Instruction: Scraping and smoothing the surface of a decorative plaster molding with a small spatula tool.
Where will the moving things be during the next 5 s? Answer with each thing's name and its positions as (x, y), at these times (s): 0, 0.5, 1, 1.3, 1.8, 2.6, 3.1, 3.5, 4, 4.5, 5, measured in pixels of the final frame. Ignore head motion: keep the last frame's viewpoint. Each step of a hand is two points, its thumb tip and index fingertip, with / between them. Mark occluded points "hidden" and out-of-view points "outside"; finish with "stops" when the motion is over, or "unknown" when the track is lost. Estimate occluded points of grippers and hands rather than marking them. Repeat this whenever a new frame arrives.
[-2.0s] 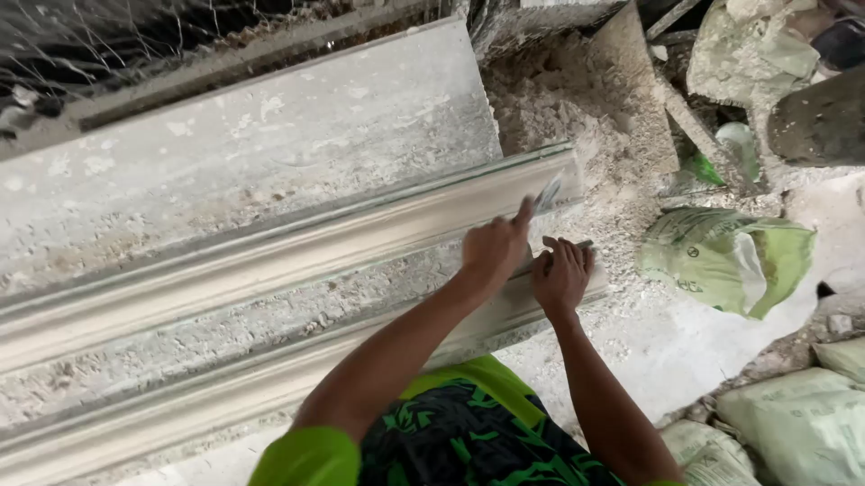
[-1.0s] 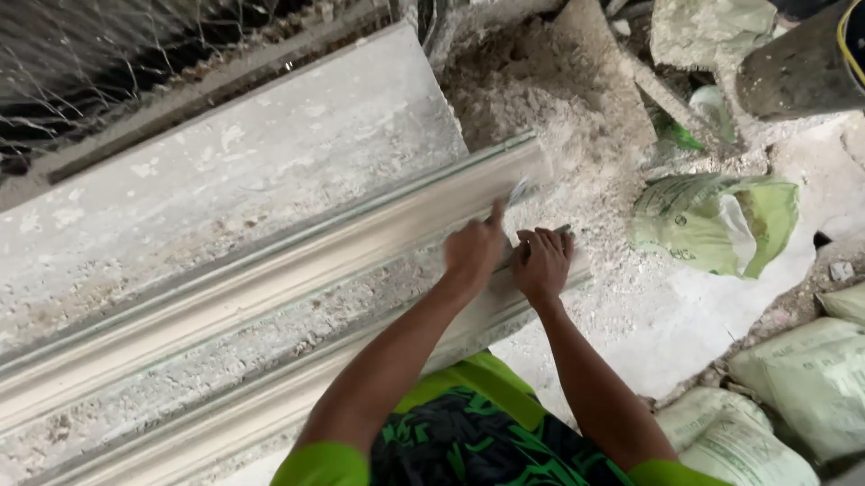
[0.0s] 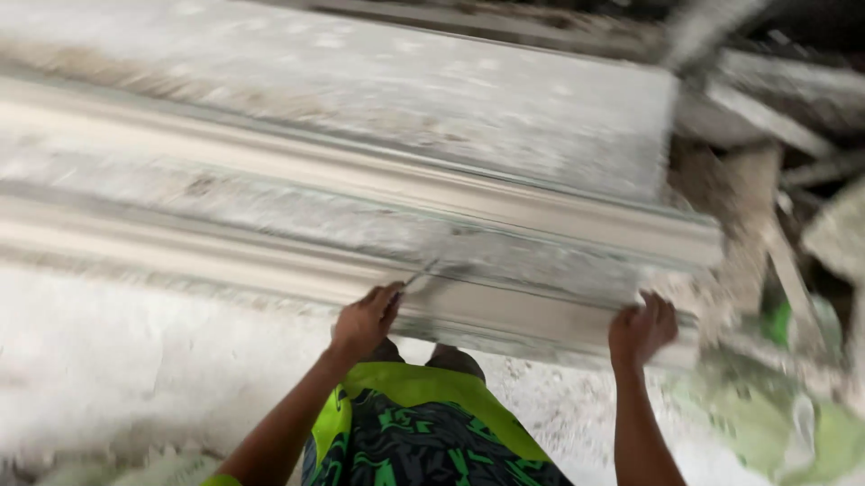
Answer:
small metal spatula with dark handle: (412, 279) (132, 385) (29, 387) outside outside outside outside outside outside outside outside
left hand: (399, 303)/(399, 287) (146, 418)/(134, 396) (42, 398)/(26, 389) outside outside outside outside outside outside outside outside
right hand: (635, 307)/(642, 292) (214, 341)/(215, 325) (76, 330)/(84, 331) outside outside outside outside outside outside outside outside

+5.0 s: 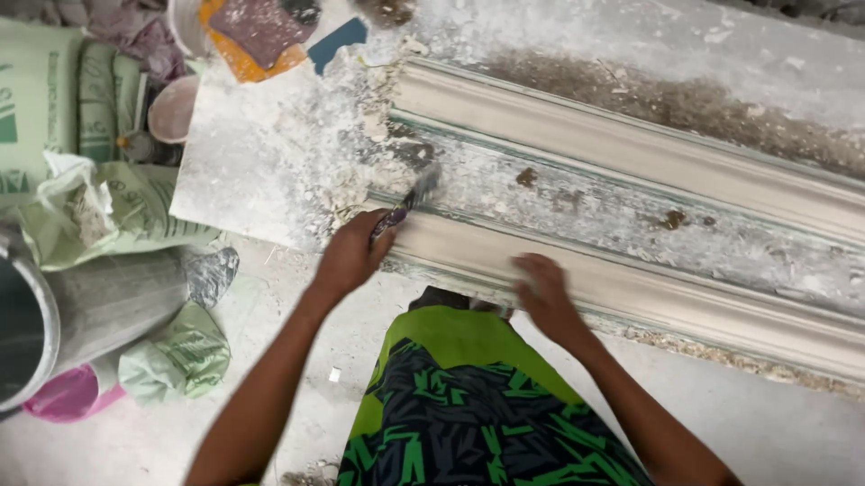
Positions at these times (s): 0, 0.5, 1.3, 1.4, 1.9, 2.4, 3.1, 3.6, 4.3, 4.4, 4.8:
small metal spatula with dark handle: (406, 205) (446, 205) (473, 228) (439, 217) (477, 216) (581, 248) (548, 234) (604, 244) (633, 255) (614, 243) (708, 281)
left hand: (391, 234)/(390, 214) (427, 213)/(439, 204) (424, 225)/(463, 228) (395, 217)/(435, 217) (457, 224)/(483, 221) (563, 250)/(588, 247) (517, 233)/(546, 229) (584, 246)/(599, 241) (624, 256)/(626, 252) (607, 246)/(608, 240) (687, 277)/(693, 272)
right hand: (518, 285)/(517, 261) (596, 298)/(664, 317) (594, 297)/(668, 317) (592, 297)/(667, 313) (591, 295)/(666, 313) (590, 293)/(662, 311) (596, 289)/(666, 306) (592, 293)/(661, 310) (592, 292)/(662, 310) (592, 292)/(660, 311) (645, 316)/(676, 320)

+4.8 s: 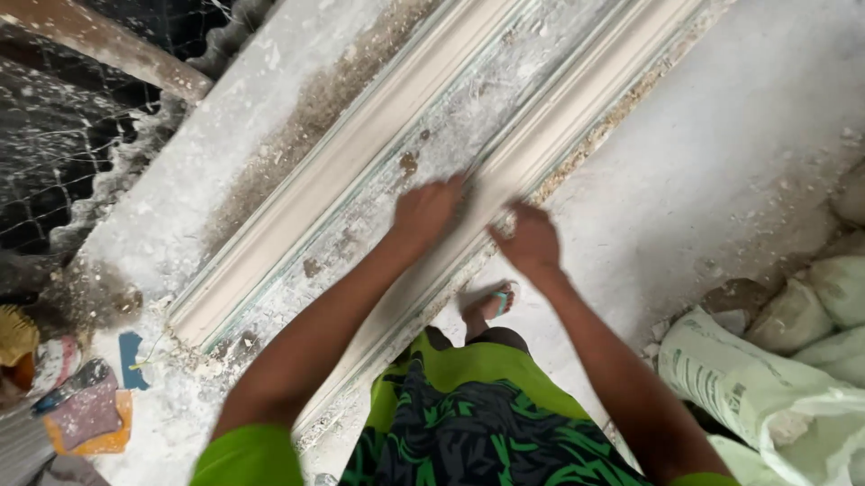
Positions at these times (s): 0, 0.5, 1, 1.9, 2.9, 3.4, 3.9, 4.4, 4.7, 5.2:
small metal spatula with dark handle: (466, 177) (531, 121) (541, 78) (505, 125) (639, 10) (637, 11) (595, 33) outside outside outside
left hand: (451, 195)/(455, 182) (510, 151)/(507, 149) (531, 92)/(527, 87) (496, 149)/(504, 125) (628, 35)/(617, 46) (615, 41)/(621, 24) (598, 49)/(578, 53) outside outside outside
right hand: (486, 230)/(511, 198) (495, 203)/(547, 145) (498, 197)/(550, 143) (625, 87)/(637, 67) outside outside outside outside outside outside

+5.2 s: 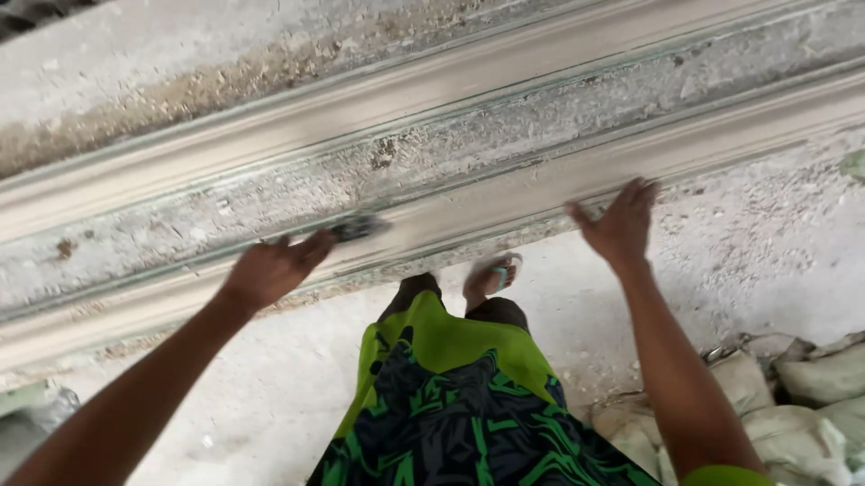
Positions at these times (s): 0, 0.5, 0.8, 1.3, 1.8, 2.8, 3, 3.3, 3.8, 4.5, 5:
small metal spatula with dark handle: (341, 232) (444, 200) (427, 190) (436, 189) (485, 189) (664, 108) (613, 148) (620, 150) (698, 133) (715, 127) (678, 116)
left hand: (306, 247)/(345, 231) (422, 220)/(431, 198) (412, 204)/(415, 190) (418, 208)/(423, 194) (451, 208)/(472, 189) (638, 121)/(631, 121) (583, 167)/(600, 151) (602, 170)/(597, 159) (670, 158)/(669, 148) (697, 159)/(693, 154) (665, 133)/(644, 139)
right hand: (568, 208)/(645, 179) (560, 210)/(642, 179) (563, 211)/(645, 181) (559, 212)/(642, 183) (560, 214)/(642, 185) (727, 147)/(811, 115) (736, 146)/(818, 114) (736, 143)/(823, 111) (732, 153)/(812, 122) stops

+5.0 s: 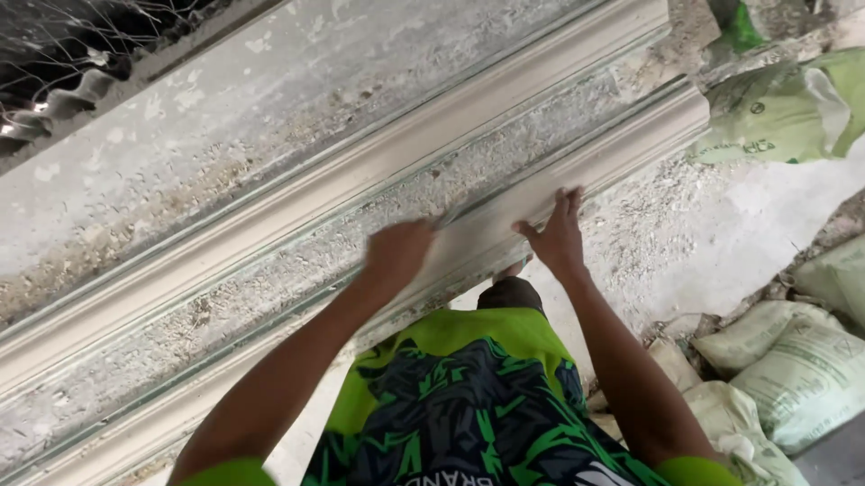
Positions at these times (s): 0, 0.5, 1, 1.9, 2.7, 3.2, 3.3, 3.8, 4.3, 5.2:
small metal spatula with dark handle: (441, 221) (455, 217) (454, 216) (506, 177) (506, 180) (526, 168) (532, 153) (532, 158) (594, 128) (549, 176)
left hand: (432, 239)/(421, 245) (455, 231)/(439, 230) (452, 229)/(435, 229) (503, 193)/(505, 182) (501, 193)/(498, 187) (509, 181)/(513, 170) (521, 163)/(519, 157) (527, 165)/(525, 158) (585, 143)/(573, 147) (527, 193)/(532, 175)
right hand: (511, 227)/(562, 188) (589, 193)/(600, 169) (636, 142)/(694, 99) (624, 151)/(695, 105) (619, 153)/(689, 105) (617, 155)/(685, 106) (616, 157)/(686, 109) (622, 151)/(694, 103) (619, 153)/(689, 107) (618, 153)/(687, 111)

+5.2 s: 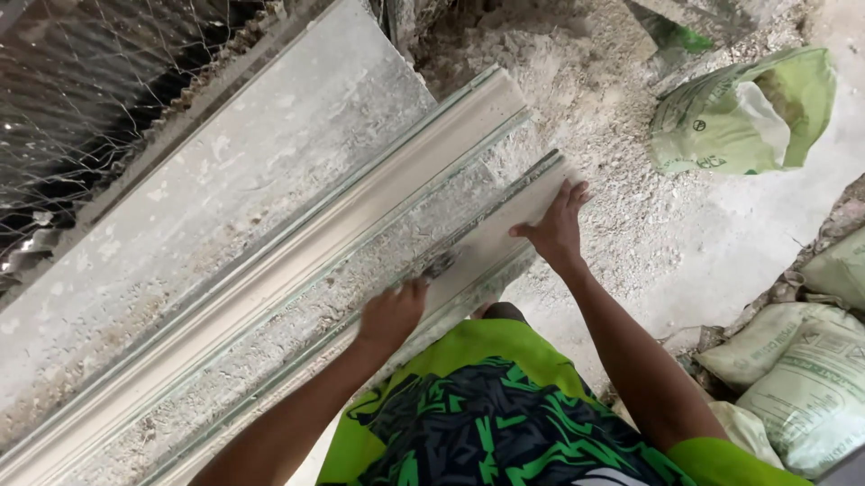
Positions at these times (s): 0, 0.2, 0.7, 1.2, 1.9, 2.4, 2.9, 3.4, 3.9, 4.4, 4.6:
small metal spatula with dark handle: (431, 273) (542, 185) (548, 185) (533, 178) (579, 158) (305, 441) outside outside outside outside outside
left hand: (410, 294)/(414, 275) (527, 210)/(526, 207) (549, 202)/(538, 207) (518, 208)/(516, 203) (586, 170)/(570, 174) (326, 451)/(311, 450) outside outside outside outside outside
right hand: (508, 232)/(572, 180) (511, 231)/(569, 185) (519, 224)/(545, 186) (515, 235)/(565, 187) (535, 225)/(564, 181) (418, 311)/(412, 284) outside outside outside outside outside

